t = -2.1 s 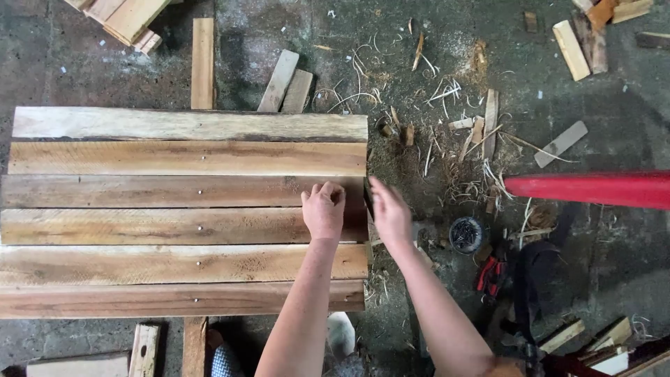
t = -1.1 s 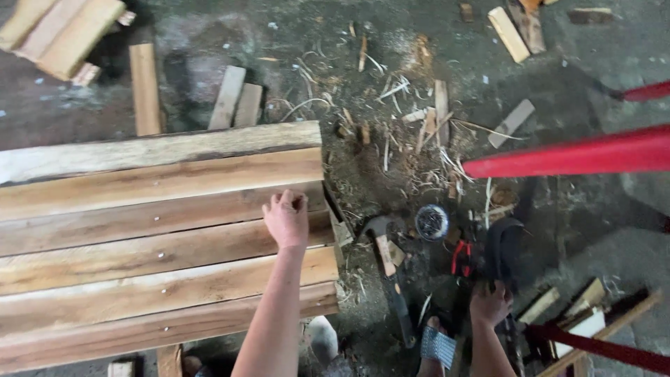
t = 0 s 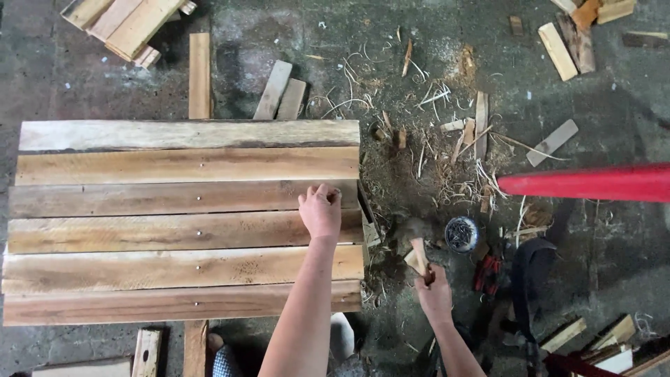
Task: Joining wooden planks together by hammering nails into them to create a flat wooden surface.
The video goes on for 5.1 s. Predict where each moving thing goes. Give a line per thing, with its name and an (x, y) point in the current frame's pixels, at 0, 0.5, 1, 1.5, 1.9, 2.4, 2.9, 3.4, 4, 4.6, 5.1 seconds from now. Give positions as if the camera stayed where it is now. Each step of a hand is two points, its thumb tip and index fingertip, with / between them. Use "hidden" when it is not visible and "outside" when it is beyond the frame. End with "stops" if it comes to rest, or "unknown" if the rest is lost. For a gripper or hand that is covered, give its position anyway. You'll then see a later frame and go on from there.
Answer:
claw hammer: (425, 267) (399, 244) (373, 235) (373, 236) (377, 238) (371, 243) (372, 239) (368, 238) (369, 236) (377, 241) (369, 236)
short flat wooden board: hidden hidden hidden hidden hidden hidden hidden hidden (337, 225) (347, 211) (343, 216)
left hand: (337, 195)/(334, 194) (333, 200)/(333, 189) (340, 199)/(336, 198) (338, 197)/(334, 198) (340, 198)/(334, 198) (337, 196)/(331, 192) (334, 205)/(321, 190) (327, 207)/(322, 198) stops
right hand: (421, 279)/(427, 268) (392, 252)/(390, 254) (366, 245)/(372, 237) (368, 246)/(373, 240) (373, 249)/(377, 246) (367, 251)/(374, 254) (368, 250)/(376, 256) (369, 249)/(372, 253) (368, 246)/(373, 248) (377, 252)/(377, 253) (370, 246)/(374, 250)

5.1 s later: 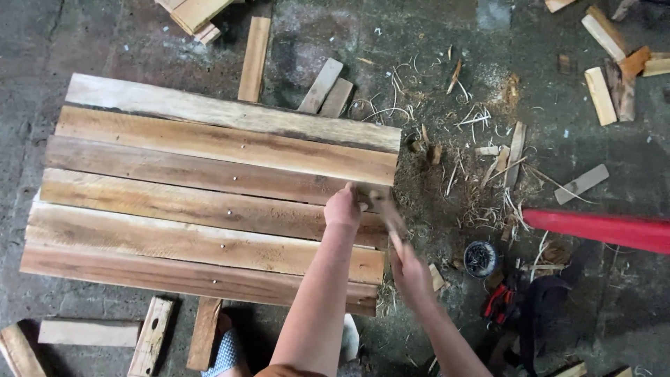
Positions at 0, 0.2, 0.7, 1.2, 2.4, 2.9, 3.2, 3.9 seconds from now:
claw hammer: (398, 243) (404, 243) (411, 248) (412, 247) (409, 247) (395, 240) (422, 255) (412, 289)
left hand: (356, 205)/(354, 195) (355, 206)/(354, 197) (362, 208)/(354, 199) (365, 208)/(354, 196) (352, 201)/(355, 196) (349, 207)/(353, 195) (346, 204)/(353, 189) (314, 254)/(300, 244)
right hand: (394, 253)/(396, 258) (396, 249)/(397, 260) (402, 256)/(399, 259) (391, 264)/(396, 270) (390, 263)/(403, 261) (386, 244)/(395, 260) (410, 258)/(411, 277) (403, 293)/(406, 294)

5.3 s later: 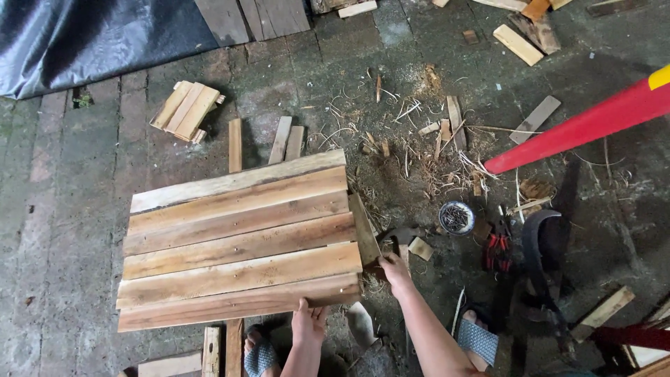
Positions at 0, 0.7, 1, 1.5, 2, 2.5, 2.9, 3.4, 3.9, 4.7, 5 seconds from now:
claw hammer: (405, 262) (405, 262) (405, 262) (405, 262) (405, 262) (405, 262) (405, 262) (410, 280) (418, 262) (356, 239) (355, 240)
left hand: (302, 298)/(306, 298) (301, 311)/(308, 310) (297, 311)/(300, 316) (299, 314)/(275, 327) (342, 245)/(325, 221) (344, 244)/(328, 216) (346, 244)/(329, 215) (345, 239)/(321, 214) (349, 241)/(323, 213) (338, 240)/(324, 213) (348, 241)/(325, 213)
right hand: (379, 258)/(377, 257) (391, 252)/(391, 250) (381, 259)/(383, 256) (373, 259)/(376, 253) (369, 253)/(373, 247) (370, 255)/(375, 249) (372, 256)/(379, 254) (404, 285)/(417, 272) (415, 270)/(423, 262) (367, 253)/(373, 247) (372, 255)/(377, 252)

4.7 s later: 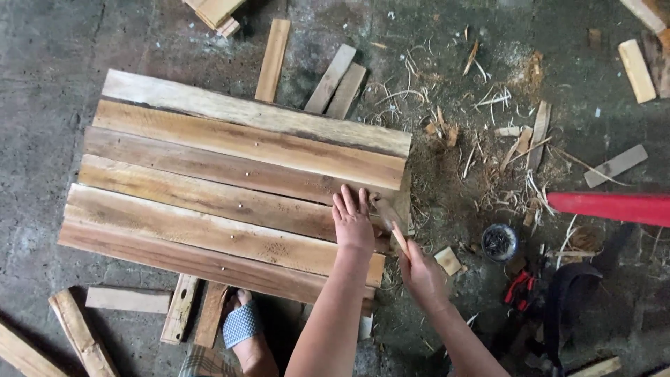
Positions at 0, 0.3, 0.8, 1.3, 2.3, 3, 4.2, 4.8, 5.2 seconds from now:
claw hammer: (402, 241) (408, 247) (407, 245) (407, 245) (450, 284) (467, 258) stops
left hand: (367, 224)/(361, 189) (377, 229)/(362, 188) (379, 227)/(363, 187) (373, 224)/(362, 187) (372, 208)/(369, 199) (371, 200)/(370, 195) (374, 207)/(367, 183) (375, 214)/(364, 171) (377, 214)/(367, 172)
right hand: (399, 253)/(405, 247) (406, 259)/(411, 256) (407, 257)/(412, 237) (404, 250)/(407, 255) (429, 285)/(443, 274) (411, 261)/(420, 251) (397, 246)/(397, 244) (385, 148)/(384, 143) (377, 162)/(385, 163)

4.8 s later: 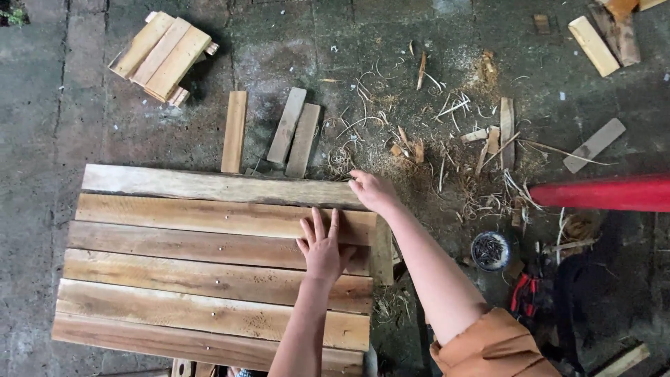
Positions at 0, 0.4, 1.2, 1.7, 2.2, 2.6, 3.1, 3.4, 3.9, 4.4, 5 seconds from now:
left hand: (354, 251)/(334, 210) (355, 251)/(337, 210) (351, 248)/(335, 212) (346, 247)/(329, 216) (325, 248)/(311, 220) (339, 246)/(326, 216) stops
right hand: (350, 184)/(350, 176) (348, 196)/(357, 194) (331, 187)/(337, 186) (332, 195)/(337, 190) (334, 193)/(332, 187) (333, 186)/(335, 185) (358, 221)/(369, 185) (357, 217)/(369, 183) (392, 214)/(390, 202) (366, 188)/(372, 190) (369, 192)/(374, 194)

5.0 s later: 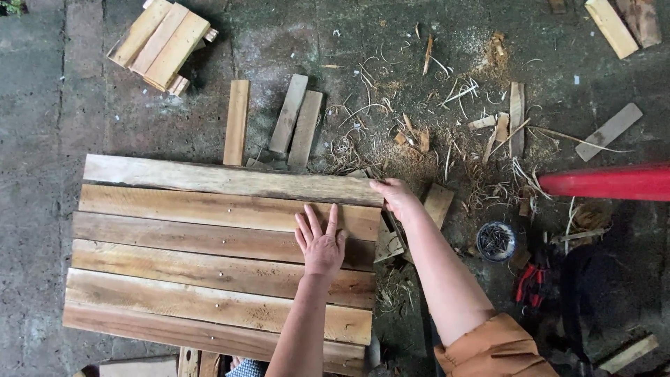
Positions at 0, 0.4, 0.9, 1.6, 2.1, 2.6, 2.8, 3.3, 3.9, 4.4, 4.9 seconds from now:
wooden plank panel: (225, 260) (225, 260) (220, 258) (220, 258) (220, 258) (227, 267) (227, 267) (180, 268) (27, 192) outside outside
left hand: (343, 234)/(334, 205) (344, 233)/(335, 204) (343, 231)/(335, 203) (341, 232)/(333, 203) (341, 229)/(332, 203) (372, 300)/(360, 256) outside/(380, 315) outside outside unknown
right hand: (373, 181)/(378, 183) (357, 202)/(383, 184) (359, 216)/(388, 186) (383, 247)/(403, 223) (368, 312)/(373, 316) (376, 325)/(373, 323) (379, 329)/(366, 317) outside outside (282, 371)/(267, 360) outside/(128, 290)

